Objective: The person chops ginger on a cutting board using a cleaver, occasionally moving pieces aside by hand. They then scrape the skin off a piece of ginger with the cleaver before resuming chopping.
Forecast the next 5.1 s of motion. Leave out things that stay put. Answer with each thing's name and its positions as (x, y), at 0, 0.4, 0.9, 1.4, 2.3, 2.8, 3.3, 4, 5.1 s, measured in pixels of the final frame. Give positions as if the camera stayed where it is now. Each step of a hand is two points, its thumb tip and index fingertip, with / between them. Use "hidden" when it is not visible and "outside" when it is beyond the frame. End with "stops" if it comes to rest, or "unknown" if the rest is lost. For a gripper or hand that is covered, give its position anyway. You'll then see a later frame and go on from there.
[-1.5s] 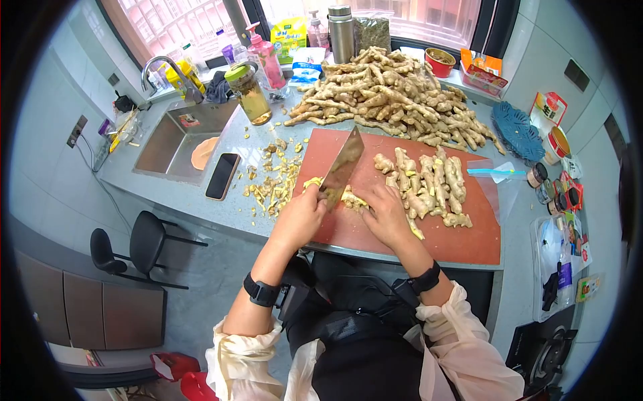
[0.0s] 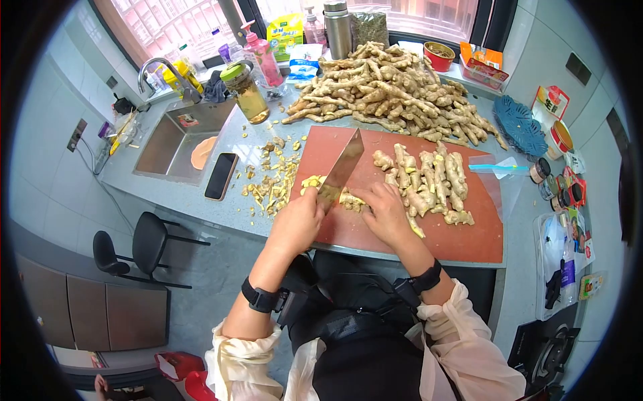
left hand: (322, 202)/(313, 201) (321, 204)/(314, 201) (323, 210)/(314, 206) (317, 205)/(308, 204) (317, 209)/(309, 208) (318, 207)/(310, 206) (319, 207)/(309, 208) (320, 211)/(311, 209) (316, 215)/(308, 213)

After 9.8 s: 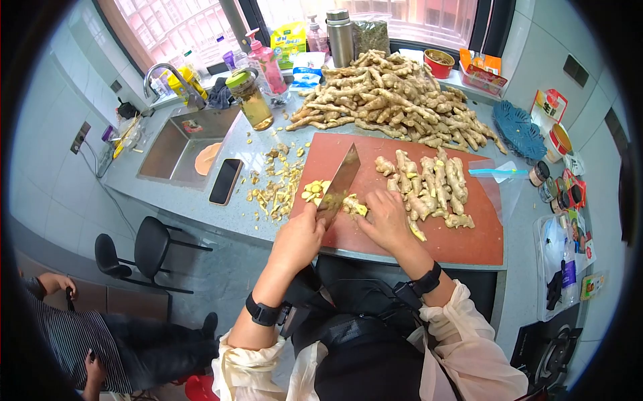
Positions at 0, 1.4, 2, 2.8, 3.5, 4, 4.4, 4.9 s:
steel cleaver with black handle: (339, 186) (351, 181) (337, 172) (345, 180) (349, 181) stops
left hand: (322, 219)/(313, 213) (329, 218)/(327, 214) (323, 206)/(312, 205) (330, 214)/(323, 213) stops

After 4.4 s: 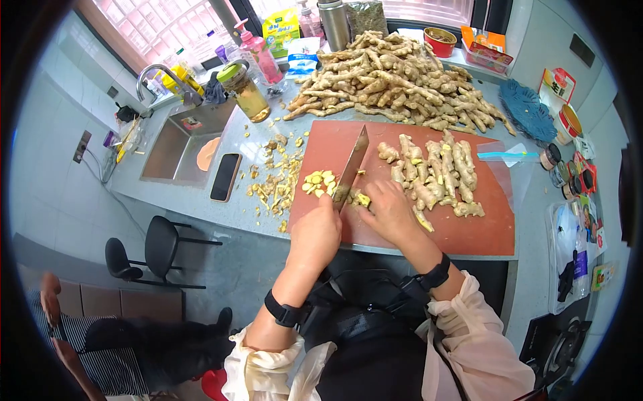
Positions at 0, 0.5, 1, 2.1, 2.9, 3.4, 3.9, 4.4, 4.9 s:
steel cleaver with black handle: (351, 170) (350, 170) (351, 168) (417, 167) (413, 153) (299, 191) (357, 170) (338, 181) (331, 185)
knobby piece of ginger: (361, 198) (359, 198) (358, 197) (346, 204) (350, 197) (272, 231) (316, 206) (327, 204) (326, 203)
pile of yellow ginger slices: (320, 183) (320, 183) (320, 183) (320, 183) (320, 183) (324, 179) (335, 169) (345, 160) (345, 160)
left hand: (333, 214)/(324, 210) (332, 212)/(325, 209) (332, 207)/(325, 203) (400, 243)/(387, 221) (357, 209)/(357, 202) (281, 244)/(271, 242) (321, 220)/(315, 214) (327, 216)/(320, 207) (326, 214)/(321, 208)
right hand: (359, 208)/(369, 197) (361, 208)/(368, 196) (359, 207)/(367, 196) (401, 211)/(389, 196) (434, 209)/(430, 169) (332, 219)/(321, 201) (385, 197)/(377, 177) (377, 212)/(372, 189) (369, 212)/(369, 194)

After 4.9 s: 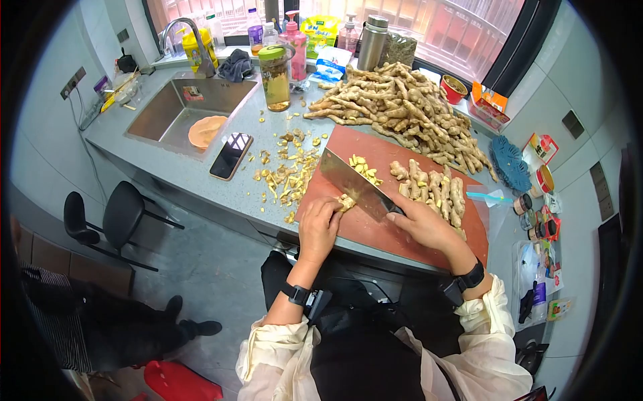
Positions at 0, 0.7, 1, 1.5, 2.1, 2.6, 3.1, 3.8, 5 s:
steel cleaver with black handle: (358, 186) (358, 186) (354, 184) (343, 176) (351, 171) (356, 181) (350, 177) (343, 173) (346, 174)
right hand: (390, 216)/(389, 202) (390, 217)/(396, 207) (381, 216)/(390, 208) (367, 206)/(373, 196) (373, 203)/(375, 192) (386, 213)/(389, 198) (378, 210)/(384, 199) (366, 207)/(374, 197) (372, 209)/(380, 199)

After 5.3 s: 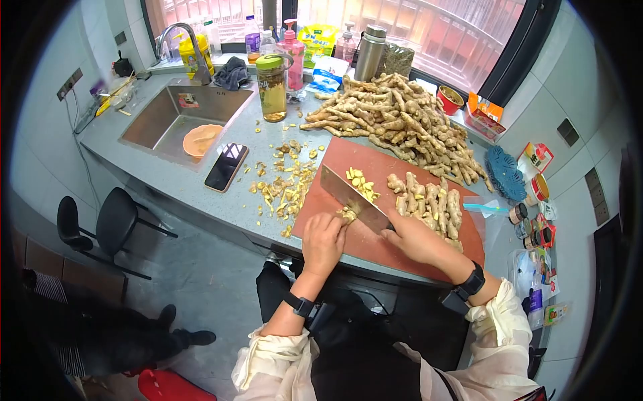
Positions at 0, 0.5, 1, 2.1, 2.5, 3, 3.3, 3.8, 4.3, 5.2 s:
steel cleaver with black handle: (357, 199) (357, 186) (353, 197) (348, 201) (347, 197) (345, 192) (350, 198) (337, 192) (345, 196) (349, 189)
right hand: (383, 234)/(391, 224) (380, 221)/(384, 210) (383, 231)/(387, 217) (381, 231)/(389, 220) (376, 227)/(382, 215) (372, 222)/(378, 209) (382, 229)/(387, 215) (370, 227)/(375, 215) (376, 230)/(382, 218) (375, 223)/(380, 212)

